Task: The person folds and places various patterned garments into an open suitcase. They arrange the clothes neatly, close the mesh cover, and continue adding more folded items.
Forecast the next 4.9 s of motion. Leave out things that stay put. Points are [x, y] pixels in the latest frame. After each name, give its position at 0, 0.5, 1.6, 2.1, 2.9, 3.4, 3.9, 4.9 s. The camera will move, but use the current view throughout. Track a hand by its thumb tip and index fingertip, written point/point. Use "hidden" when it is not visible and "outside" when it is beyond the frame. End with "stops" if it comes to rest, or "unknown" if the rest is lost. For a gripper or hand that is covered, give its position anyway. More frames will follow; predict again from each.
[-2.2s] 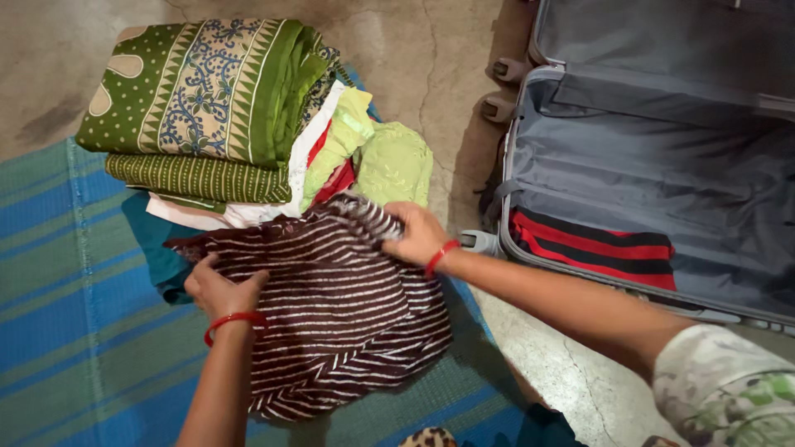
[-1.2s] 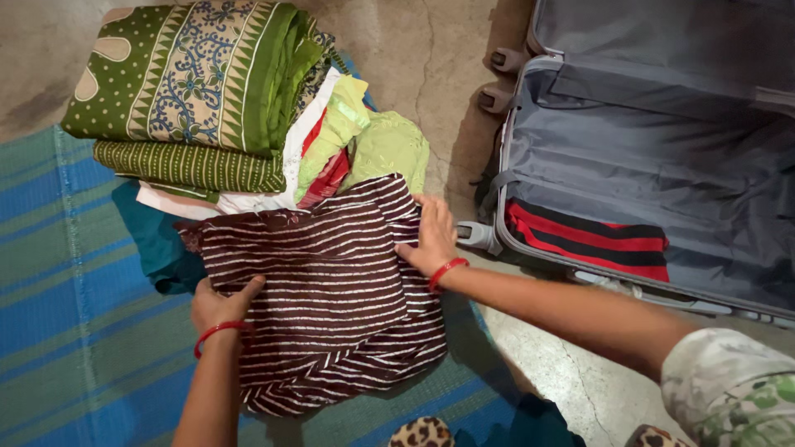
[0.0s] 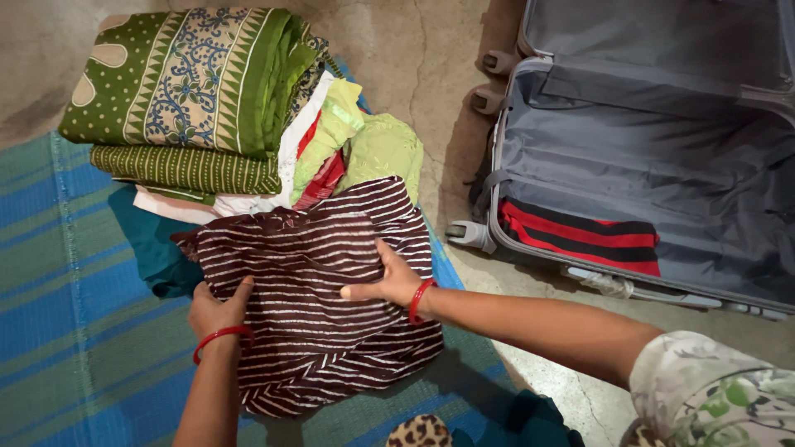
smaller maroon and white striped garment: [296, 276] [303, 253] [662, 135] [694, 121] [562, 169] [582, 157] [571, 163] [581, 153]
left hand: [249, 279]/[220, 284] [253, 262]/[196, 261] [565, 116]/[571, 119] [654, 97]/[649, 81] [528, 163]/[504, 130] [591, 188]/[566, 113] [546, 204]/[546, 127] [526, 174]/[539, 144]
right hand: [348, 293]/[353, 244] [340, 247]/[334, 237] outside/[766, 85] [794, 123]/[779, 121] [620, 178]/[633, 158] [613, 167]/[640, 126] [579, 197]/[599, 133] [571, 170]/[557, 137]

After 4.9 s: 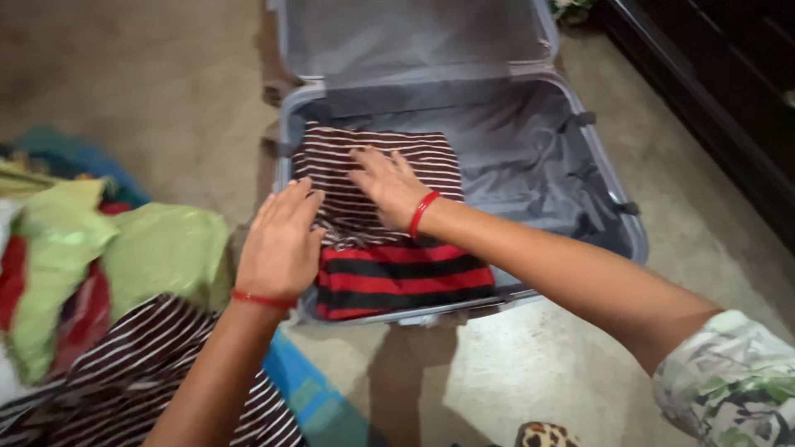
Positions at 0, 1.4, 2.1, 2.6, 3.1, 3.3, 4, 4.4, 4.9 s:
larger maroon striped garment with chevron seam: [130, 379] [180, 431] [207, 399] [188, 378] [276, 225] [321, 190] [398, 177] [406, 210] [409, 211]
left hand: [317, 234]/[316, 197] outside outside outside [160, 265]/[143, 238] [224, 190]/[206, 175] [316, 153]/[307, 141] [336, 206]/[315, 150] [329, 201]/[327, 147]
right hand: [379, 200]/[351, 171] [205, 413]/[209, 367] [239, 377]/[230, 335] [227, 364]/[201, 321] [389, 191]/[379, 146] [435, 147]/[428, 112] [502, 126]/[499, 99] [485, 188]/[494, 150] [468, 186]/[492, 133]

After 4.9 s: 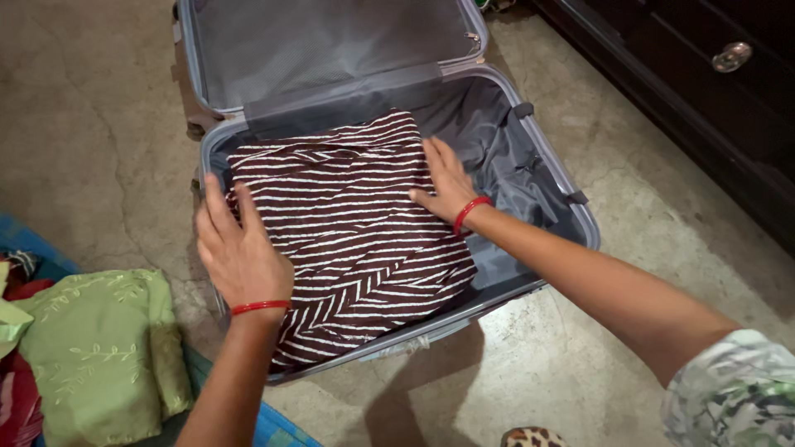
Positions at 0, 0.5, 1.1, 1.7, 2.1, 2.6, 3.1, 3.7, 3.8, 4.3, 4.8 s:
larger maroon striped garment with chevron seam: [348, 236] [348, 216] [339, 220] [346, 228] [341, 230] [334, 242] stops
left hand: [253, 244]/[239, 188] [294, 206]/[256, 171] [273, 277]/[251, 212] [266, 277]/[249, 232] [289, 340]/[254, 243] [254, 327]/[201, 256] [137, 367]/[75, 319] outside outside outside outside
right hand: [408, 198]/[423, 140] [354, 303]/[307, 212] [325, 320]/[277, 273] [330, 339]/[276, 297] [337, 306]/[293, 237] [263, 301]/[232, 264] [140, 365]/[100, 345] outside outside outside outside

